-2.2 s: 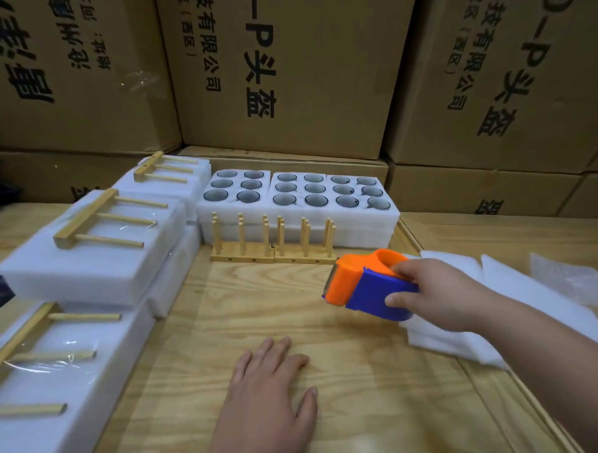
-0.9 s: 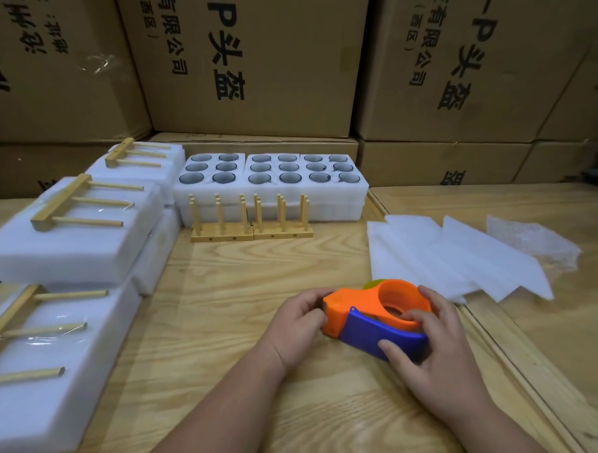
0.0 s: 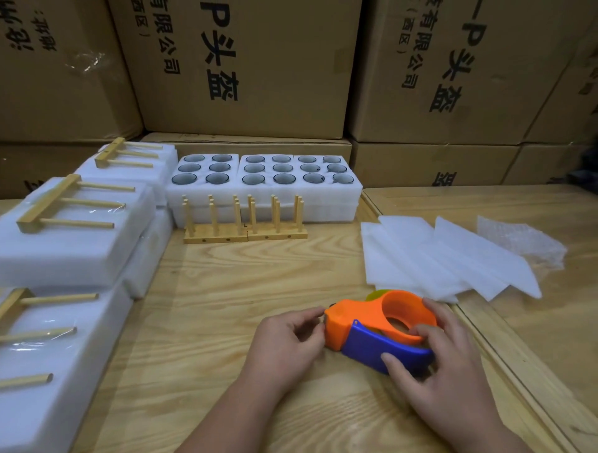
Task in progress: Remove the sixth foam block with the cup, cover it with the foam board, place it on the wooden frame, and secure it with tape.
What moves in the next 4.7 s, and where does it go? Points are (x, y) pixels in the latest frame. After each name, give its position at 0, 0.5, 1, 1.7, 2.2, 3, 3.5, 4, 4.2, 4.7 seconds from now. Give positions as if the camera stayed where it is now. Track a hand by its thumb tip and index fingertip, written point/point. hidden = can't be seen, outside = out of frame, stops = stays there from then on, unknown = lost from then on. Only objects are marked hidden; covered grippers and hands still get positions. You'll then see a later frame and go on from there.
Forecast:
white foam block with six cups: (328, 176) (328, 176) (328, 176) (328, 176) (328, 176) (321, 172) (321, 171) (326, 143) (320, 130) (272, 241)
thin white foam sheet: (486, 255) (466, 250) (451, 224) (403, 231) (362, 230) stops
left hand: (322, 329)/(331, 310) (280, 327)/(269, 302) (283, 330)/(271, 306) (282, 325)/(272, 300) (282, 329)/(274, 304) (286, 353)/(276, 330) (285, 340)/(276, 325) (286, 347)/(275, 327) (283, 337)/(273, 319) (230, 319)/(242, 288)
right hand: (386, 360)/(404, 337) (464, 291)/(485, 241) (491, 255)/(475, 229) (430, 243)/(470, 238) (367, 210)/(377, 191) (332, 205)/(325, 183) (321, 196)/(309, 181) (326, 163)/(324, 149) (318, 150)/(319, 131) (254, 248)/(258, 214)

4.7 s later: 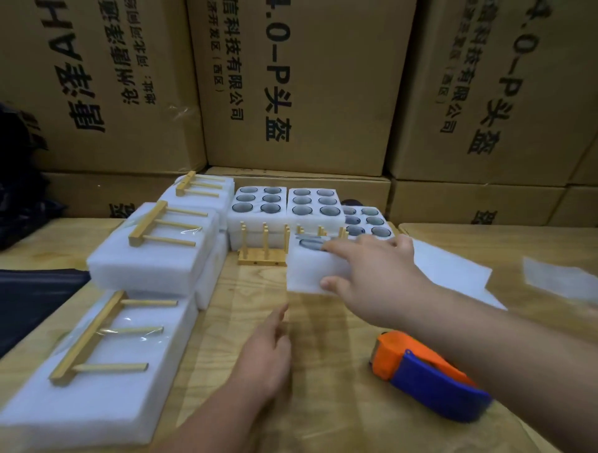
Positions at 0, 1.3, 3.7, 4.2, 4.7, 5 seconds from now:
white foam block with six cups: (332, 264) (290, 339) hidden hidden (293, 344) (290, 358)
thin white foam sheet: (448, 266) (448, 266) (444, 263) (437, 258) (392, 245) (319, 293)
left hand: (285, 335)/(297, 307) (247, 328)/(264, 320) (455, 287)/(438, 266) (446, 270)/(439, 262) (344, 243)/(363, 226) (263, 303)/(282, 280)
right hand: (319, 269)/(321, 240) (319, 356)/(336, 310) unknown

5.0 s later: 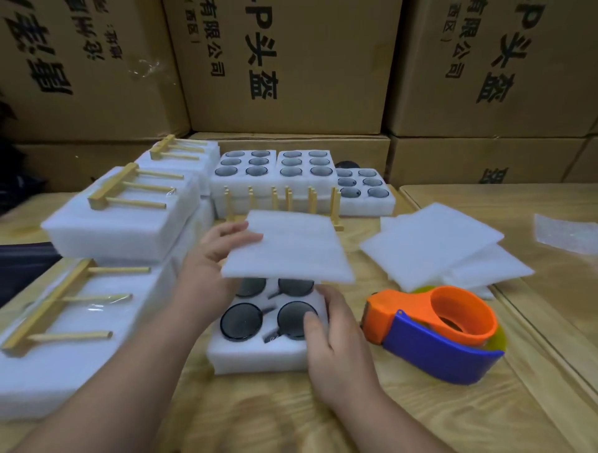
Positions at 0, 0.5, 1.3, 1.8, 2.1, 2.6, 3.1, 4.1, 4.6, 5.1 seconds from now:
white foam block with six cups: (269, 322) (268, 342) (269, 350) (275, 354) (290, 357) (292, 358) (295, 362) (290, 368) stops
thin white foam sheet: (290, 247) (266, 279) (268, 292) (275, 295) (286, 295) (293, 294) (294, 297) (290, 302) stops
wooden three-peg frame: (250, 205) (250, 205) (250, 205) (250, 205) (250, 205) (250, 205) (250, 205) (255, 217) (252, 216) (262, 177)
left hand: (240, 266)/(259, 240) (202, 287)/(210, 263) (216, 313)/(224, 276) (225, 302)/(238, 282) (235, 309)/(253, 275) (236, 312)/(255, 273) (237, 313)/(260, 271) (251, 219)/(245, 224) (254, 214)/(243, 223) (260, 168)/(260, 179)
right hand: (314, 315)/(311, 285) (344, 300)/(327, 277) (326, 316)/(320, 292) (339, 303)/(321, 287) (367, 287)/(351, 280) (335, 286)/(324, 252) (332, 278)/(317, 244) (347, 257)/(336, 249) stops

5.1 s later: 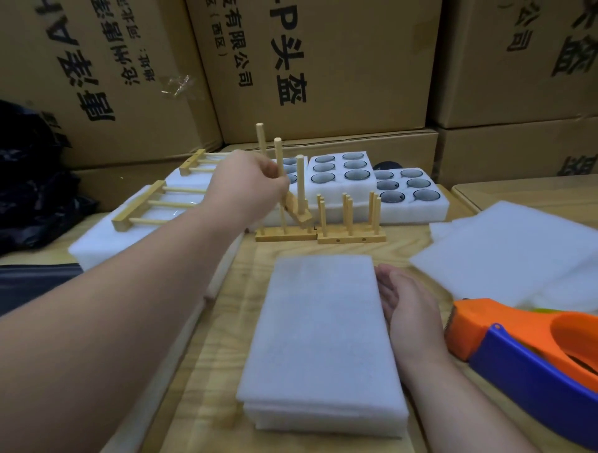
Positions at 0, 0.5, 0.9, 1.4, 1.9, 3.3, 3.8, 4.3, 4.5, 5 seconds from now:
orange and blue tape dispenser: (537, 360) (537, 360) (537, 360) (537, 360) (537, 360) (538, 355) (491, 272) (459, 276) (438, 281) (387, 242)
white foam block with six cups: (324, 417) (324, 417) (324, 417) (324, 417) (329, 416) (332, 424) stops
thin white foam sheet: (323, 329) (323, 329) (323, 329) (323, 329) (325, 331) (301, 347) stops
wooden three-peg frame: (283, 187) (315, 286) (316, 302) (312, 305) (301, 316) stops
left hand: (284, 177)/(285, 189) (323, 270)/(327, 274) (323, 285)/(333, 286) (327, 280)/(330, 263) (262, 280)/(275, 263) (279, 296)/(286, 269) (346, 266)/(356, 195) (362, 288)/(376, 263) (339, 260)/(364, 256) (294, 215)/(308, 231)
right hand: (390, 276)/(372, 267) (391, 274)/(372, 266) (392, 275)/(372, 267) (389, 273)/(372, 266) (371, 294)/(360, 260) (512, 388)/(577, 390) (457, 332)/(495, 317) (429, 342)/(442, 312) (430, 358)/(430, 302) (389, 239)/(403, 245)

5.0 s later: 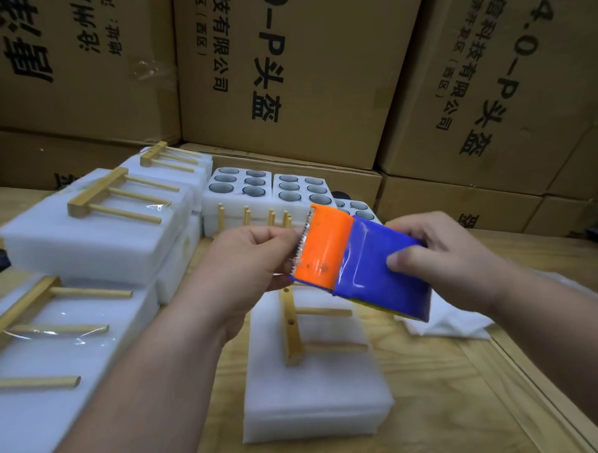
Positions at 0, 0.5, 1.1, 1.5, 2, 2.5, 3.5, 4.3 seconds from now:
orange and blue tape dispenser: (363, 263) (345, 257) (381, 256) (458, 264) (451, 262) (424, 245) (406, 256) (405, 261)
left hand: (298, 230)/(314, 246) (278, 230)/(293, 245) (296, 222)/(306, 235) (272, 209)/(278, 228) (213, 273)/(220, 286) (219, 292)/(220, 306) (230, 317)/(228, 332) (249, 323)/(232, 340)
right hand: (390, 261)/(386, 267) (350, 223)/(376, 254) (396, 230)/(405, 258) (458, 228)/(452, 255) (444, 216)/(438, 250) (393, 204)/(404, 230) (372, 219)/(387, 239) (371, 226)/(398, 247)

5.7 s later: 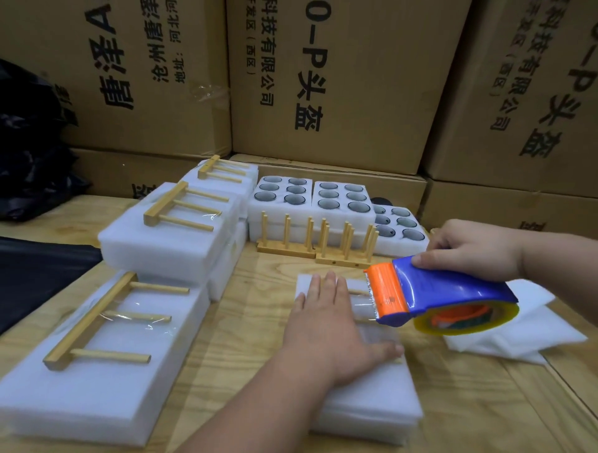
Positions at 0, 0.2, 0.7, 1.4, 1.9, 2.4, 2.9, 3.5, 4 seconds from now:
orange and blue tape dispenser: (441, 295) (441, 305) (506, 319) (487, 330) (464, 324) (447, 328) (442, 336) (525, 357) (520, 372)
thin white foam sheet: (509, 304) (509, 304) (509, 304) (509, 304) (509, 304) (509, 304) (509, 304) (509, 304) (573, 294)
left hand: (398, 342)/(338, 269) (399, 345)/(340, 275) (399, 344)/(342, 280) (398, 310)/(393, 284) (390, 311)/(387, 279) (399, 321)/(382, 292) (392, 316)/(384, 289) (394, 317)/(400, 286) (355, 270)/(379, 250)
right hand: (405, 257)/(449, 272) (412, 266)/(453, 282) (476, 282)/(517, 299) (444, 292)/(488, 301) (402, 290)/(438, 287) (387, 284)/(415, 285) (387, 293)/(414, 293) (513, 335)/(557, 361) (496, 358)/(509, 341)

